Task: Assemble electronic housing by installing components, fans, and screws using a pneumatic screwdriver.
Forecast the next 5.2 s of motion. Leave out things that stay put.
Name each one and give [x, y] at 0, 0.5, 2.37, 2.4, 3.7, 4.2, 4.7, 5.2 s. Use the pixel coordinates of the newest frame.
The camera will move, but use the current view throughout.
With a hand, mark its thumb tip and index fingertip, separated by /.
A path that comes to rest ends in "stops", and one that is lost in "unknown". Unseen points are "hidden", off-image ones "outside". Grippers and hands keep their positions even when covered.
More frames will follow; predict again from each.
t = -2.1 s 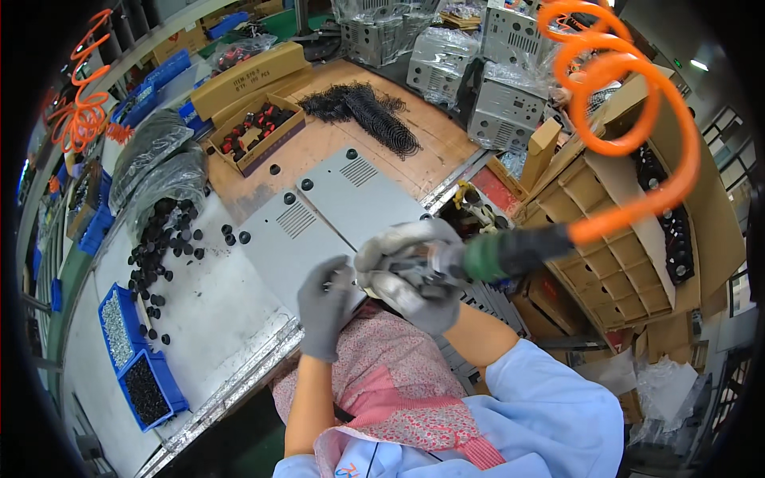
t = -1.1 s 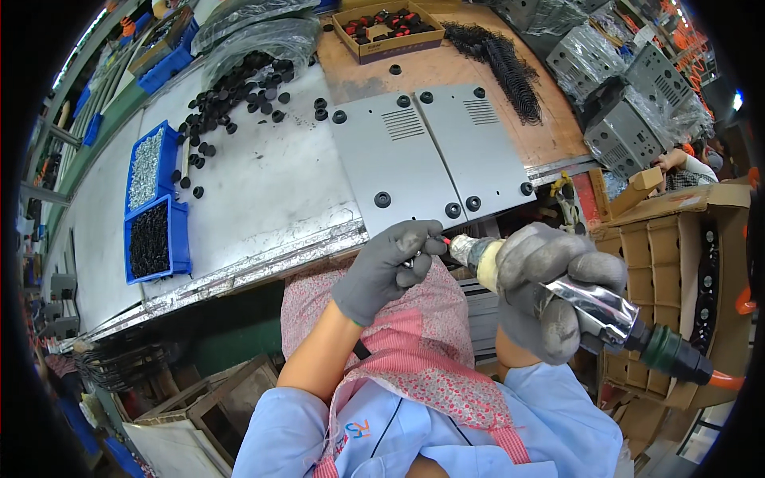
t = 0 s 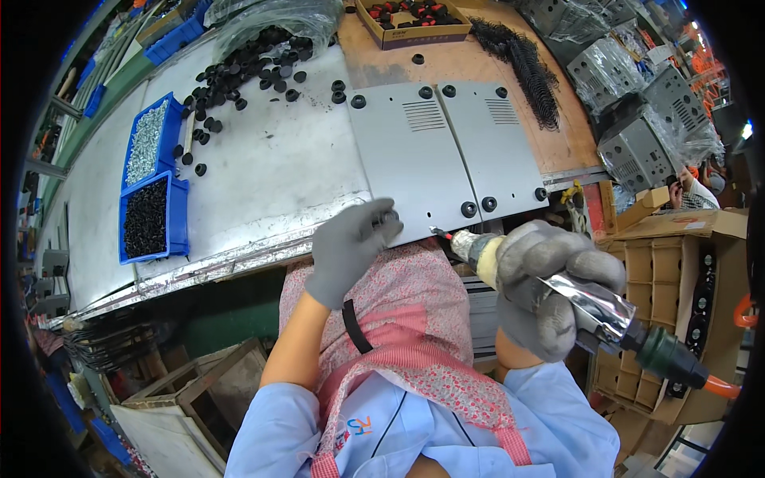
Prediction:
pneumatic screwdriver: [568, 296] [492, 243] [447, 290] [455, 287] [508, 271] [475, 284] [472, 294] [433, 283]
left hand: [396, 228]/[388, 206] [402, 243]/[395, 219] [374, 184]/[408, 210] [358, 169]/[403, 187] [361, 190]/[379, 201] [376, 204]/[389, 203] [392, 211]/[403, 210] [375, 211]/[390, 215]
right hand: [554, 330]/[589, 258] [443, 241]/[470, 201] [445, 321]/[457, 274] [453, 321]/[465, 277] [495, 287]/[522, 262] [463, 302]/[489, 272] [459, 313]/[484, 277] [421, 312]/[443, 262]

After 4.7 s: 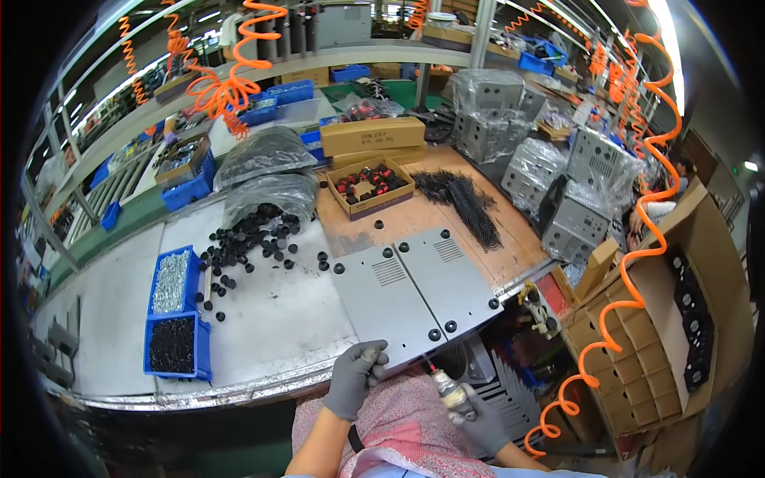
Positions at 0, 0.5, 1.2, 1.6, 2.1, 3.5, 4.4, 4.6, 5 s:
pneumatic screwdriver: [457, 400] [418, 397] [459, 405] [466, 393] [469, 390] [439, 427] [417, 422] [432, 418] [429, 416]
gray L-shaped metal housing panel: [386, 307] [386, 307] [386, 307] [387, 311] [383, 310] [389, 311] [384, 310] [400, 299] [408, 298]
left hand: [374, 347]/[383, 347] [361, 348]/[374, 351] [406, 387]/[417, 379] [401, 381]/[411, 372] [398, 378]/[406, 375] [387, 374]/[399, 379] [370, 371]/[394, 376] [389, 364]/[413, 372] [394, 362]/[414, 368]
right hand: [449, 417]/[465, 384] [413, 420]/[423, 379] [451, 425]/[466, 391] [458, 409]/[474, 383] [459, 406]/[478, 379] [433, 451]/[445, 411] [413, 442]/[425, 412] [425, 435]/[441, 407] [420, 433]/[438, 403]

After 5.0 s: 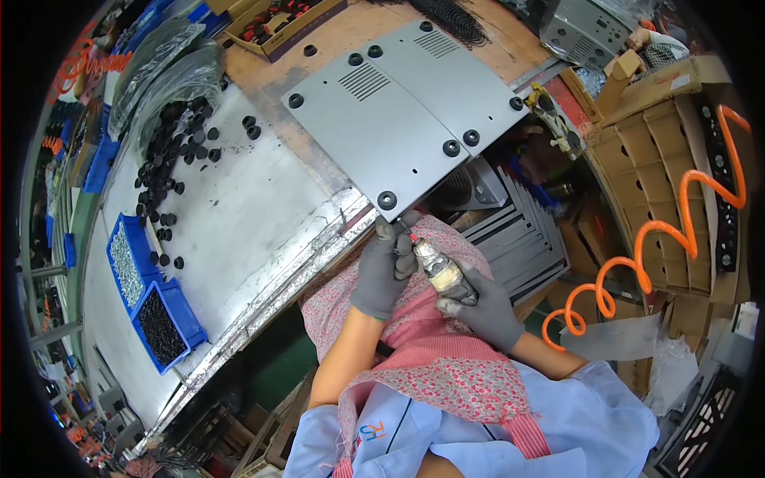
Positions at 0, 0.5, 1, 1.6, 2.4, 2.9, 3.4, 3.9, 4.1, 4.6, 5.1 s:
pneumatic screwdriver: [448, 280] [450, 274] [573, 152] [564, 128] [549, 97] stops
gray L-shaped metal housing panel: [377, 129] [374, 129] [372, 131] [372, 131] [372, 131] [372, 131] [383, 129] [317, 207] [202, 175] [243, 185] [241, 183]
gray L-shaped metal housing panel: [449, 84] [449, 84] [449, 84] [449, 84] [432, 73] [439, 73] [445, 72] [443, 85] [430, 80] [357, 96] [330, 88]
left hand: [385, 221]/[413, 218] [375, 220]/[403, 215] [355, 232]/[379, 223] [331, 240]/[349, 233] [121, 314]/[113, 296] [404, 219]/[413, 217] [414, 219]/[401, 218] [271, 251]/[276, 245] [313, 252]/[276, 254] [339, 194]/[322, 190] [345, 172]/[327, 170]
right hand: [442, 306]/[455, 258] [445, 304]/[455, 254] [572, 180]/[587, 144] [542, 86]/[538, 78] [485, 122]/[481, 102] [489, 123]/[485, 106] [491, 120]/[499, 115] [493, 126]/[488, 125] [476, 124]/[479, 115] [386, 195]/[379, 165] [381, 179]/[370, 150]

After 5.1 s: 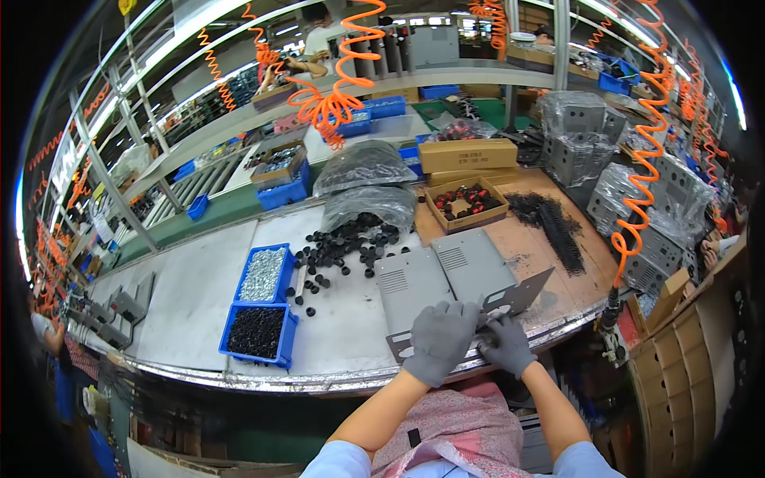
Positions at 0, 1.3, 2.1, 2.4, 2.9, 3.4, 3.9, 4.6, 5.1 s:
black cooling fan: hidden hidden hidden hidden [502, 383] [456, 371] [469, 371] [509, 324] [538, 253]
black cooling fan: hidden hidden hidden hidden [497, 392] [444, 381] [453, 384] [447, 363] [446, 373]
left hand: [476, 325]/[469, 319] [473, 315]/[462, 302] [471, 322]/[472, 304] [469, 324]/[472, 302] [513, 394]/[509, 337] [436, 355]/[459, 350] [445, 359]/[473, 352] [428, 345]/[461, 335] [430, 355]/[459, 345]

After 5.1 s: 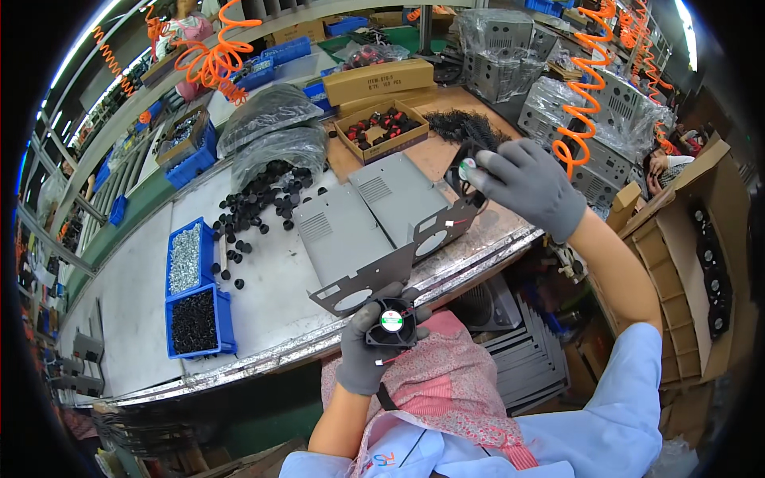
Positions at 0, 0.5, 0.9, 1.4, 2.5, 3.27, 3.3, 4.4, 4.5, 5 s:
black cooling fan: [470, 170] [445, 201] [437, 235] [430, 238] stops
black cooling fan: [391, 321] [388, 331] [383, 331] [373, 321] [350, 249] [353, 295] stops
black wire fan grille: hidden hidden hidden hidden hidden hidden hidden [515, 180] [514, 180] [518, 195]
left hand: [367, 306]/[398, 286] [366, 317]/[396, 299] [361, 318]/[391, 300] [347, 303]/[382, 283] [348, 296]/[360, 284] [249, 333]/[234, 321] [231, 333]/[210, 321] [207, 309]/[201, 309] stops
right hand: [495, 186]/[476, 172] [460, 198]/[438, 192] [454, 220]/[437, 218] [436, 190]/[417, 189] [377, 245]/[356, 229] [369, 251]/[354, 252] [367, 245]/[352, 246] [502, 190]/[529, 175] [502, 188]/[528, 174] [506, 202]/[517, 187]

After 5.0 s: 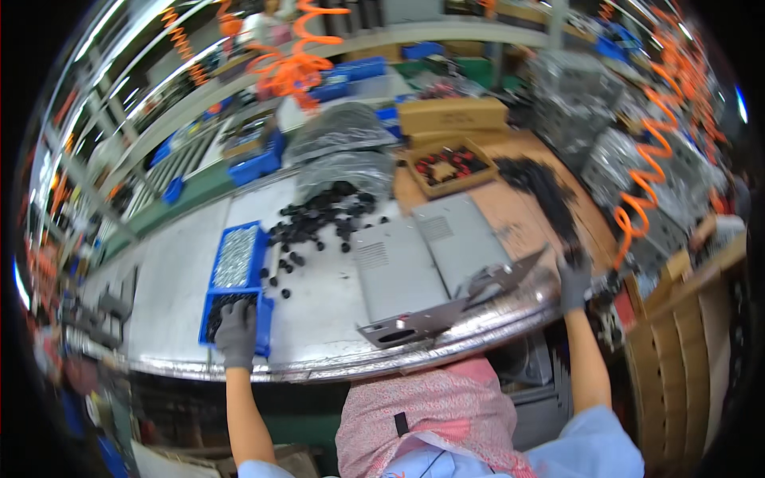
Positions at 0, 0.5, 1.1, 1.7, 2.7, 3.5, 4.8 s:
pneumatic screwdriver: [604, 294] [604, 294] [604, 294] [604, 294] [604, 294] [604, 294] [543, 374]
black wire fan grille: [573, 255] [490, 308] [488, 305] [492, 332] [407, 327] [402, 333] [402, 333]
black wire fan grille: [571, 251] [489, 304] [490, 301] [482, 305] stops
left hand: [249, 308]/[244, 311] [253, 305]/[248, 314] [248, 302]/[244, 314] [188, 305]/[193, 312] [268, 330]/[276, 333] [303, 332]/[312, 319] [343, 347]/[355, 340]
right hand: [559, 257]/[571, 242] [505, 313]/[504, 287] [509, 311]/[510, 284] [492, 344]/[509, 301] [432, 319]/[431, 310] [512, 309]/[511, 295] [544, 393]/[542, 363]

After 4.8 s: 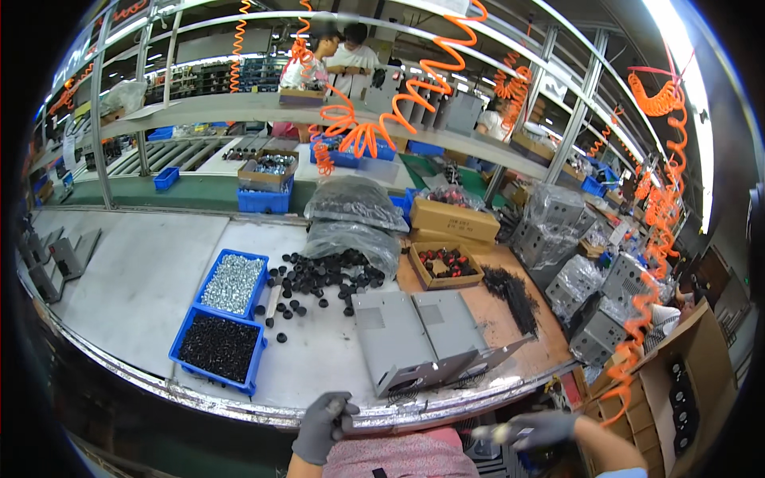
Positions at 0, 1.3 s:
pneumatic screwdriver: [516, 433] [412, 456]
left hand: [339, 401]/[347, 397] [361, 411]/[366, 419]
right hand: [516, 449]/[508, 429] outside/[414, 455]

